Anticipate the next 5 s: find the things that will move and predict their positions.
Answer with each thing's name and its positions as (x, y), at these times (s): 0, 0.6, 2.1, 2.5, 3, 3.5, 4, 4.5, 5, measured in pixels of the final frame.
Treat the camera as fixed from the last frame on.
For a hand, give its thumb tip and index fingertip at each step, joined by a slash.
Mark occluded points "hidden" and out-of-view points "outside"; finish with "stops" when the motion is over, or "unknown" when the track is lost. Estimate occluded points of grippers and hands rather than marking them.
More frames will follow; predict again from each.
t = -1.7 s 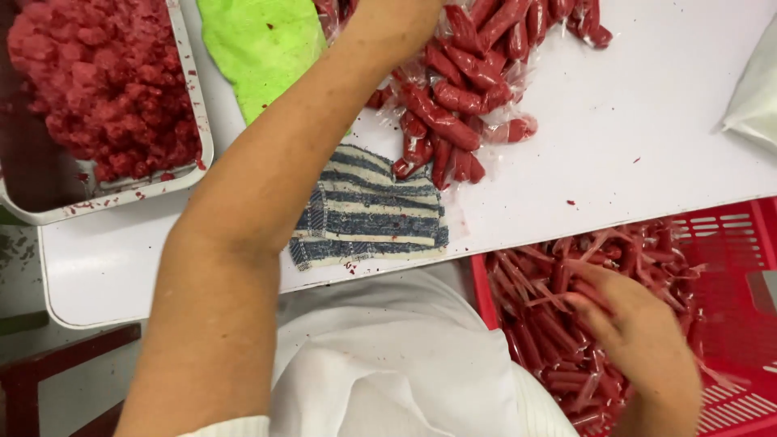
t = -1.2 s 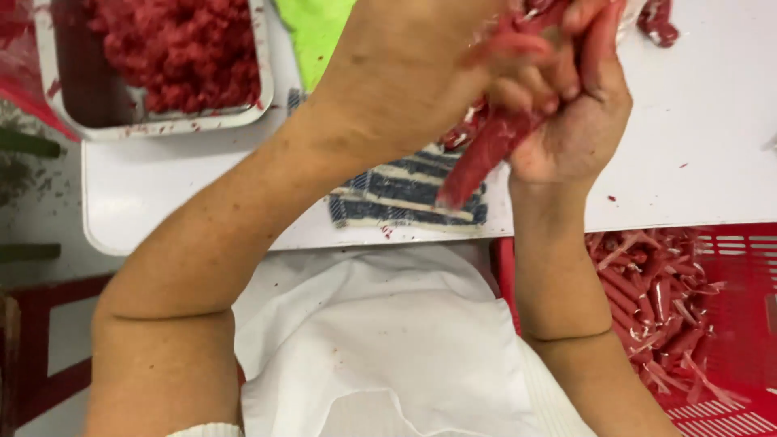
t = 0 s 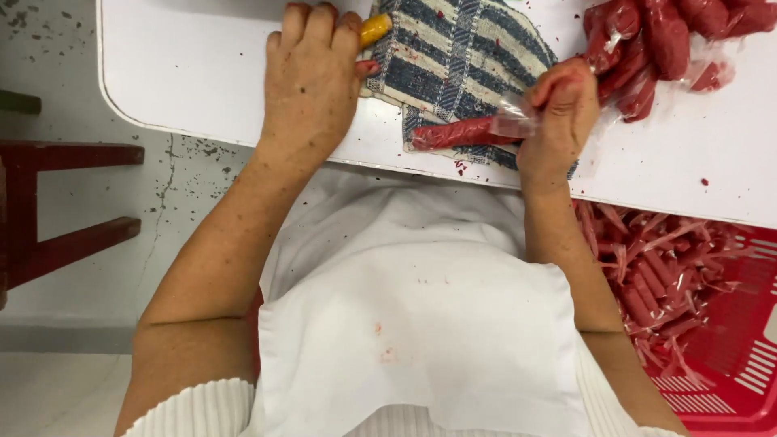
yellow-handled pricking tool: (369, 33) (407, 136) outside stops
red sausage in clear plastic wrap: (461, 134) (456, 133) (489, 144) (462, 145) (400, 166) (256, 232) (361, 162) (459, 130) (519, 90)
left hand: (369, 68)/(352, 20) (361, 144)/(389, 129) (476, 160)/(465, 151) (464, 150)/(438, 152) (411, 197)/(432, 160) (275, 239)/(270, 238) (412, 118)/(405, 130) outside/(546, 31) (395, 24)/(440, 24)
right hand: (573, 79)/(546, 94) (545, 78)/(516, 96) (476, 159)/(500, 133) (494, 121)/(488, 142) (427, 125)/(460, 134) (716, 1)/(714, 44) (447, 74)/(426, 113) (482, 109)/(490, 120) (511, 80)/(512, 95)

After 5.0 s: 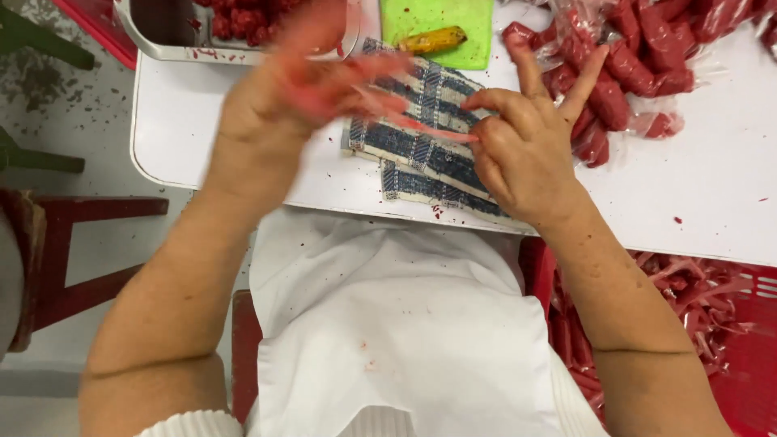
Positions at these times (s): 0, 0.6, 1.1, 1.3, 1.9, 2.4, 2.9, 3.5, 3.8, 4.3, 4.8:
red sausage in clear plastic wrap: (477, 141) (440, 181) (429, 138) (441, 134) (458, 134) (463, 123) (452, 154) (436, 153) (433, 154) (437, 153) (497, 212)
left hand: (346, 100)/(390, 96) (402, 220)/(401, 225) (463, 174)/(473, 191) (450, 167)/(444, 193) (432, 56)/(396, 76) (424, 62)/(431, 68) (466, 198)/(463, 134) (445, 186)/(436, 153) (424, 142)/(422, 135) (465, 126)/(468, 123) unknown
right hand: (467, 133)/(473, 145) (450, 225)/(432, 234) (474, 150)/(473, 152) (468, 157)/(462, 168) (482, 119)/(482, 105) (500, 104)/(489, 89) (457, 152)/(447, 156) (446, 143)/(456, 125) (428, 150)/(461, 119) (450, 126)/(443, 140) (504, 166)/(489, 173)

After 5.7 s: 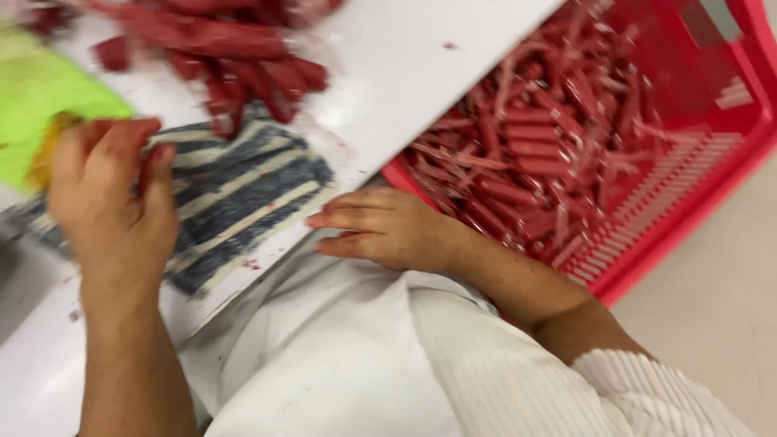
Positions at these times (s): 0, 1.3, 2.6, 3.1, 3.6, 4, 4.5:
red sausage in clear plastic wrap: hidden (131, 295) (153, 328) (130, 374) outside (97, 409) (82, 307)
left hand: (162, 143)/(154, 119) (166, 280)/(137, 236) (151, 351)/(164, 332) (95, 426)/(134, 398) outside (9, 377)/(73, 363) outside
right hand: (346, 245)/(322, 248) (60, 211)/(45, 224) (73, 264)/(106, 280) (132, 332)/(122, 302) unknown

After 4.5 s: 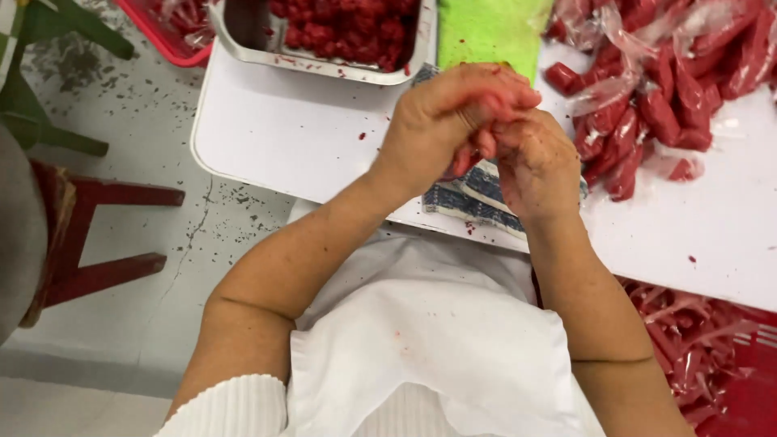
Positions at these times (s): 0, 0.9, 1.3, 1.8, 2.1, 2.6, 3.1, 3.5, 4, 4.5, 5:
red sausage in clear plastic wrap: (465, 155) (506, 185) (492, 175) (495, 188) (477, 188) (462, 168) (460, 282) (450, 151) (504, 175) (495, 176) (498, 178)
left hand: (497, 107)/(514, 117) (505, 86)/(490, 6) (525, 146)/(532, 150) (457, 185)/(445, 106) (502, 166)/(511, 177) (374, 166)/(402, 198) (431, 254)/(422, 256) (482, 188)/(485, 200) (476, 192)/(471, 201) (497, 188)/(484, 181) (500, 181)/(510, 181)
right hand: (504, 140)/(493, 146) (524, 175)/(515, 193) (495, 170)/(493, 186) (512, 174)/(483, 192) (504, 181)/(469, 177) (420, 186)/(418, 189) (469, 277)/(452, 281) (493, 169)/(494, 167) (499, 169)/(484, 197) (501, 193)/(496, 170) (493, 190)/(507, 157)

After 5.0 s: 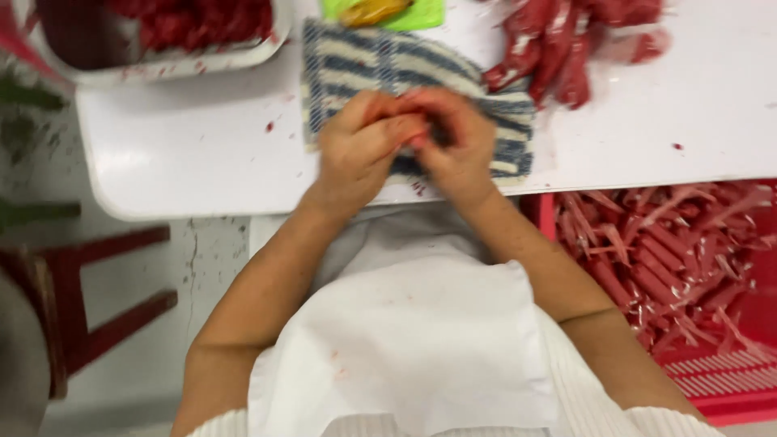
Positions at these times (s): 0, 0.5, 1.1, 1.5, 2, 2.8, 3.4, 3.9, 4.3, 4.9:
red sausage in clear plastic wrap: (415, 127) (580, 260) hidden hidden hidden hidden hidden hidden hidden hidden
red sausage in clear plastic wrap: hidden hidden (547, 180) (444, 154) (415, 165) (323, 202) (181, 292) (288, 146) (340, 168) (385, 168)
left hand: (418, 131)/(428, 128) (460, 35)/(475, 44) (563, 157)/(555, 154) (464, 161)/(463, 101) (440, 176)/(405, 183) (358, 237)/(354, 191) (199, 297)/(214, 291) (317, 164)/(303, 124) (331, 67)/(357, 81) (280, 142)/(339, 162)
right hand: (411, 144)/(420, 99) (575, 248)/(562, 241) (605, 102)/(512, 80) (568, 60)/(524, 85) (441, 139)/(439, 125) (350, 153)/(383, 155) outside (308, 102)/(326, 123) (389, 130)/(388, 148) (358, 183)/(388, 165)

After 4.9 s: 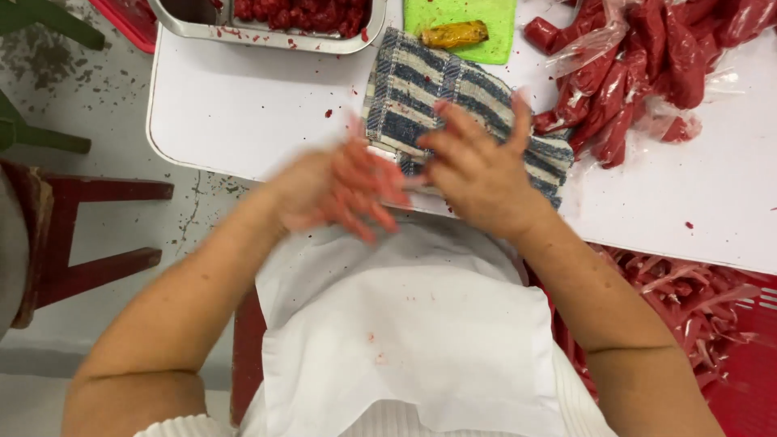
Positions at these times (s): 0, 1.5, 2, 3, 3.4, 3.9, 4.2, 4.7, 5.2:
red sausage in clear plastic wrap: (432, 174) (453, 180) (449, 149) (621, 282) hidden hidden hidden hidden hidden
red sausage in clear plastic wrap: hidden hidden hidden hidden hidden (528, 165) (477, 176) (457, 185) (441, 146)
left hand: (351, 125)/(394, 157) (469, 215)/(459, 168) (446, 192)/(433, 145) (640, 45)/(647, 16) (533, 93)/(540, 70) (586, 91)/(609, 36) (508, 51)/(509, 87) (484, 99)/(497, 90) (412, 188)/(421, 203)
right hand: (404, 181)/(435, 171) (472, 177)/(457, 184) (446, 149)/(470, 123) (626, 280)/(629, 248) (654, 6)/outside (601, 78)/(582, 65) (491, 148)/(491, 152) (478, 180)/(469, 189) (409, 183)/(408, 178)

